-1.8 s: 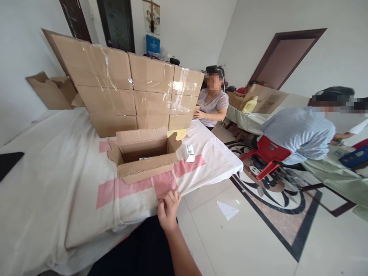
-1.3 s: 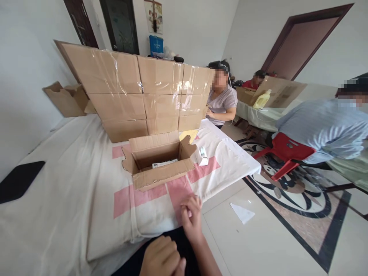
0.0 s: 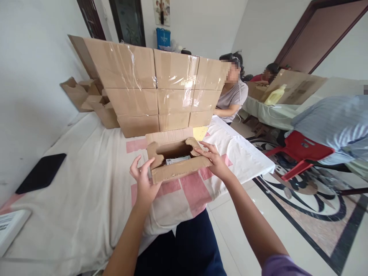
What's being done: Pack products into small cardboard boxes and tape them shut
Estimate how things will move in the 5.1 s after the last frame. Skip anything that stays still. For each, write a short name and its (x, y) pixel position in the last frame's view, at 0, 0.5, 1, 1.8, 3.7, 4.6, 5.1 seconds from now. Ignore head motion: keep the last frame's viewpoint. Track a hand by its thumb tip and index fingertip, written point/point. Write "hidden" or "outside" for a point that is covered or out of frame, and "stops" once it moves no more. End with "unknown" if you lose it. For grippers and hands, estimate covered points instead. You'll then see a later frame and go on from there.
left hand: (164, 174)/(155, 161) (156, 154)/(144, 131) (152, 154)/(159, 150) (147, 154)/(161, 156) (148, 156)/(162, 157) (149, 157)/(163, 156) (152, 157)/(164, 156)
right hand: (204, 157)/(196, 150) (197, 154)/(198, 138) (198, 155)/(195, 141) (197, 152)/(192, 150) (220, 150)/(218, 155) (220, 153)/(219, 154) (221, 154)/(220, 155)

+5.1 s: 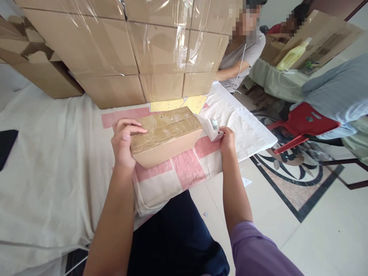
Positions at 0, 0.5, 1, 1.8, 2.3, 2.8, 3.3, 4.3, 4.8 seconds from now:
left hand: (125, 133)/(146, 132) (125, 134)/(146, 132) (126, 133)/(146, 132) (132, 132)/(150, 132) stops

